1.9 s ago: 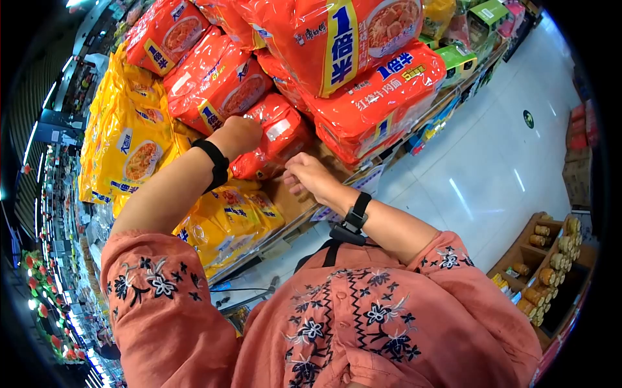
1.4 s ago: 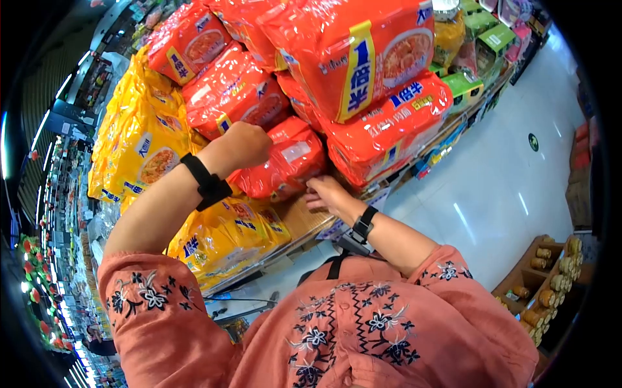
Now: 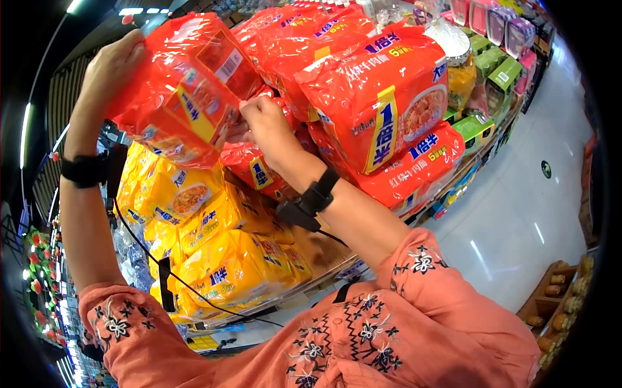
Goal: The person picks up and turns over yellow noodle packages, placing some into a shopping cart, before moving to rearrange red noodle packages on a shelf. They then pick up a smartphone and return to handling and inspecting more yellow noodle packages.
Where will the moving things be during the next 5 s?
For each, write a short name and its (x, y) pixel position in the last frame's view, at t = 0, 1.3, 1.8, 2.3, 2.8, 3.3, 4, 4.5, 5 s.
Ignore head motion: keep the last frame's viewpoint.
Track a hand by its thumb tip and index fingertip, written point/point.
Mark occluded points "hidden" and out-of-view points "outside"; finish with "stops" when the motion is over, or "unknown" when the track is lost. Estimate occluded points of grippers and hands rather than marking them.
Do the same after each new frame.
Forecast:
red noodle multipack: (187, 89) (225, 94) (225, 89) (226, 95) (228, 93) (224, 90) (191, 94) (197, 79) (213, 93)
left hand: (140, 45)/(135, 49) (205, 94)/(209, 86) (214, 104)/(223, 83) (209, 106)/(218, 85) (205, 86)/(200, 85) (186, 69)/(186, 70) (151, 55)/(163, 51) (161, 49)/(170, 39) (179, 58)/(185, 52)
right hand: (241, 101)/(236, 110) (239, 121)/(242, 130) (236, 117)/(233, 122) (239, 128)/(238, 130) (260, 156)/(257, 153) (267, 150)/(262, 153) (243, 97)/(227, 106) (215, 102)/(224, 94) (215, 131)/(225, 119)

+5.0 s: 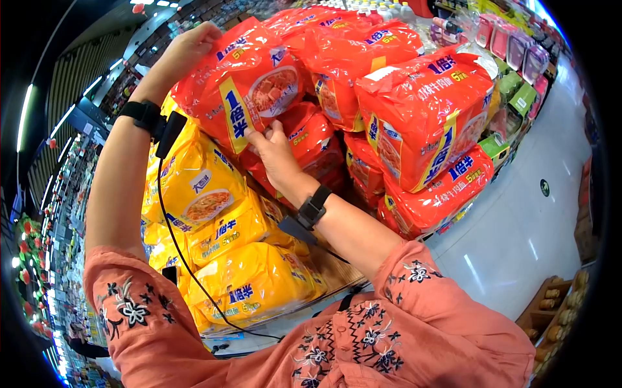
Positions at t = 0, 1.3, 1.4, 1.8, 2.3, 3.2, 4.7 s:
red noodle multipack: (241, 87) (250, 93) (253, 92) (256, 94) (256, 94) (256, 94) hidden
left hand: (210, 43)/(219, 37) (226, 63)/(222, 54) (245, 69)/(235, 55) (264, 97)/(263, 66) (272, 80)/(270, 46) (223, 372)/(219, 362) outside
right hand: (247, 130)/(256, 117) (275, 118)/(275, 119) (276, 123)/(277, 123) (273, 126)/(275, 122) (288, 153)/(283, 139) (264, 368)/(260, 362) (231, 371)/(237, 372)

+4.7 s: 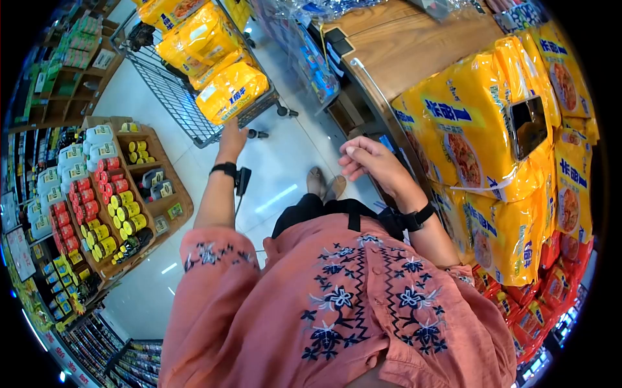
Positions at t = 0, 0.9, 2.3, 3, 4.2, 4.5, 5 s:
yellow noodle multipack: (232, 93) (234, 95) (288, 178) (297, 189) (299, 213) (326, 212) (369, 215)
wire shopping cart: (190, 85) (197, 80) (209, 176) stops
left hand: (247, 127)/(236, 117) (249, 127)/(244, 111) (266, 189)/(260, 183) (299, 205)/(293, 196) (279, 223)/(284, 211) (305, 250)/(301, 249) (445, 275)/(436, 251)
right hand: (350, 148)/(343, 153) (370, 170)/(362, 170) (365, 175)/(359, 177) (364, 180)/(360, 181) (379, 187)/(368, 183) (411, 179)/(366, 178) (444, 230)/(412, 225)

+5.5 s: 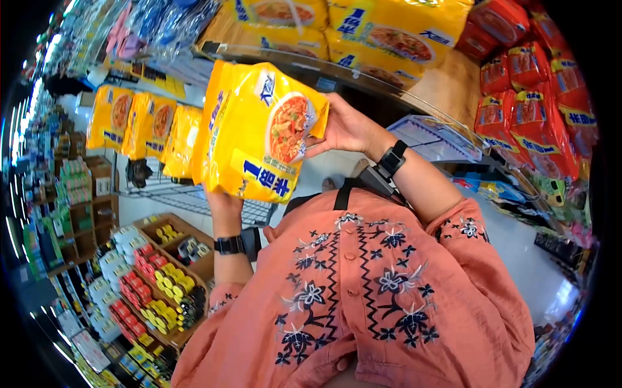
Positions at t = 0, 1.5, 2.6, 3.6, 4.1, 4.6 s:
yellow noodle multipack: (260, 133) (264, 134) (270, 137) (360, 141) (478, 132) (475, 122)
left hand: (203, 166)/(218, 148) (195, 158)/(222, 140) (237, 151)/(270, 135) (334, 140)/(361, 132) (444, 115)/(454, 113) (478, 104)/(464, 85)
right hand: (321, 92)/(291, 106) (322, 117)/(301, 127) (332, 192)/(320, 147) (482, 251)/(458, 195) (532, 211)/(524, 164) (511, 168)/(502, 145)

